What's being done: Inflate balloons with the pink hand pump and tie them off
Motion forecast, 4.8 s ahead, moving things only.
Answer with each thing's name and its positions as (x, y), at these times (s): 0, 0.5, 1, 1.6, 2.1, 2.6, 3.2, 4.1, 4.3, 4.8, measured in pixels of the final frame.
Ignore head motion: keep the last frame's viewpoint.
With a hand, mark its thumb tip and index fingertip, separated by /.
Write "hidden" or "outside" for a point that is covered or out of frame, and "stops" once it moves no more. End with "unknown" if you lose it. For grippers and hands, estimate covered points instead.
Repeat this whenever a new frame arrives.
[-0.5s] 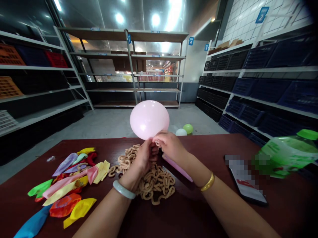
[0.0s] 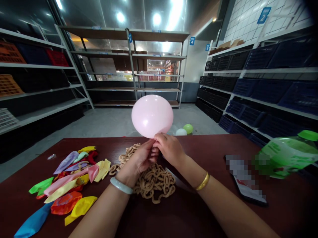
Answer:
inflated pink balloon: (152, 116) (156, 118) (170, 120) (178, 123) (152, 117) (150, 116) (153, 116) (156, 118) (158, 117) (156, 119)
short piece of tan yarn: (157, 142) (156, 143) (162, 142) (161, 140) (143, 135) (144, 134) (144, 135) (144, 142) (148, 143) (152, 146)
left hand: (158, 139)/(155, 147) (156, 139)/(156, 144) (166, 145)/(166, 151) (169, 146)/(167, 150) (149, 133)/(146, 140) (147, 133)/(145, 138) (147, 130)/(144, 140) (152, 138)/(156, 140) (154, 140)/(156, 144) (151, 134)/(155, 139)
right hand: (155, 143)/(154, 143) (160, 140)/(156, 142) (161, 135)/(160, 140) (156, 130)/(155, 131) (153, 148)/(159, 155) (144, 136)/(143, 140) (151, 135)/(155, 141) (153, 139)/(149, 142) (155, 135)/(152, 137) (158, 137)/(144, 136)

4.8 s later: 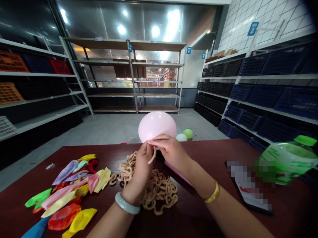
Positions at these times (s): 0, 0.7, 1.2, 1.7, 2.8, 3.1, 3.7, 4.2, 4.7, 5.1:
inflated pink balloon: (157, 126) (152, 124) (153, 124) (157, 123) (156, 122) (158, 123) (163, 127) (156, 122) (154, 123) (149, 119)
short piece of tan yarn: (154, 153) (157, 151) (160, 148) (158, 146) (155, 143) (158, 144) (158, 145) (153, 143) (149, 148) (146, 152)
left hand: (153, 142)/(156, 146) (156, 148)/(156, 153) (156, 148)/(156, 152) (156, 144)/(161, 150) (156, 145)/(161, 146) (156, 145)/(162, 149) (162, 148)/(162, 153) (153, 142)/(153, 149) (148, 143)/(151, 149) (142, 142)/(144, 150)
right hand: (159, 144)/(146, 143) (158, 146)/(156, 147) (160, 146)/(159, 149) (162, 142)/(162, 146) (158, 142)/(157, 144) (160, 142)/(160, 145) (159, 143)/(158, 146) (155, 146)/(155, 144) (151, 150)/(150, 154) (153, 153)/(150, 160)

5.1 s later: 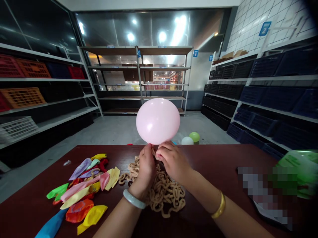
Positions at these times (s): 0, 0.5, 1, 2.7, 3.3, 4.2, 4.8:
short piece of tan yarn: (155, 153) (152, 154) (161, 147) hidden hidden hidden hidden
yellow balloon: (93, 217) (93, 217) (93, 217) (64, 230) (130, 187) (185, 153) (177, 153)
left hand: (151, 143)/(153, 152) (146, 141)/(149, 149) (163, 144)/(163, 152) (139, 136)/(149, 146) (142, 137)/(149, 137) (177, 155)/(173, 155) (172, 150)/(171, 149)
right hand: (162, 155)/(159, 161) (161, 157)/(159, 162) (161, 148)/(162, 147) (95, 167)/(98, 173) unknown

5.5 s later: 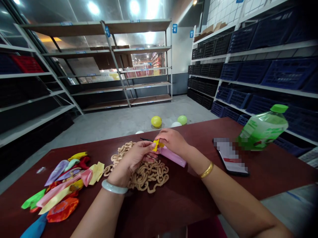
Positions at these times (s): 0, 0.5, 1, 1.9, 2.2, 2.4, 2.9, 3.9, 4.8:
yellow balloon: (158, 145) (136, 133) (119, 134) (123, 133) (116, 132) (117, 137) (118, 147) (117, 134) (118, 132)
pink hand pump: (169, 155) (167, 153) (156, 150) (157, 151) (156, 149) (156, 150) (158, 151) (157, 155) (154, 153)
left hand: (158, 145)/(157, 146) (138, 134)/(139, 134) (119, 133)/(119, 133) (127, 131)/(128, 133) (126, 129)/(128, 127) (120, 128)/(128, 127) (118, 143)/(114, 142) (115, 133)/(113, 132) (119, 132)/(116, 135)
right hand: (160, 138)/(155, 141) (159, 154)/(164, 145) (154, 155)/(156, 149) (152, 156)/(154, 150) (151, 154)/(150, 146) (150, 155)/(150, 147) (151, 154)/(152, 148) (150, 159)/(150, 154) (148, 159)/(149, 150)

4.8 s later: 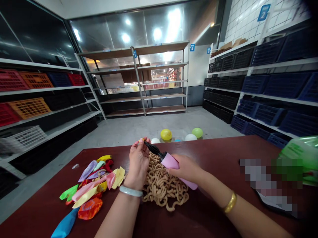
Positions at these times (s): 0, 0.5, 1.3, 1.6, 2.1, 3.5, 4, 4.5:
yellow balloon: (141, 140) (142, 139) (140, 138) (141, 139) (143, 136) (143, 135) (144, 137) (145, 134)
pink hand pump: (173, 165) (174, 163) (177, 167) (178, 169) (176, 159) (178, 161) (178, 164) (178, 165)
left hand: (143, 139)/(139, 142) (144, 138)/(147, 137) (145, 137)/(148, 136) (146, 137)/(148, 137) (148, 137)/(153, 138) (147, 136)/(154, 136) (154, 138)/(156, 138) (152, 138)/(152, 129)
right hand: (169, 170)/(168, 162) (168, 170)/(169, 161) (172, 167)/(168, 163) (173, 166)/(169, 164) (171, 166)/(170, 153) (171, 165)/(169, 155) (171, 166)/(170, 160) (171, 166)/(169, 160)

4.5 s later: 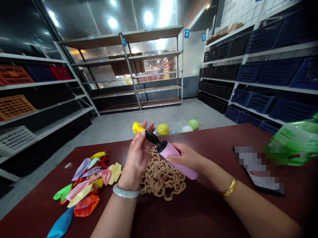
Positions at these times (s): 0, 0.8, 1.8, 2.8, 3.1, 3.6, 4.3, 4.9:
yellow balloon: (138, 128) (134, 132) (136, 133) (138, 132) (134, 136) (125, 130) (105, 133) (85, 142)
pink hand pump: (174, 157) (176, 161) (172, 152) (174, 154) (170, 157) (172, 156) (157, 144) (164, 149)
left hand: (145, 131)/(146, 122) (147, 132)/(149, 133) (148, 133)/(150, 134) (148, 132)/(151, 133) (143, 133)/(144, 136) (137, 132)/(137, 134) (119, 131)/(121, 133) (105, 136)/(105, 138)
right hand: (167, 159)/(165, 153) (172, 158)/(167, 160) (166, 159)/(166, 148) (167, 158)/(166, 152) (166, 163)/(163, 146) (169, 161)/(163, 148) (171, 150)/(166, 139) (177, 150)/(170, 142)

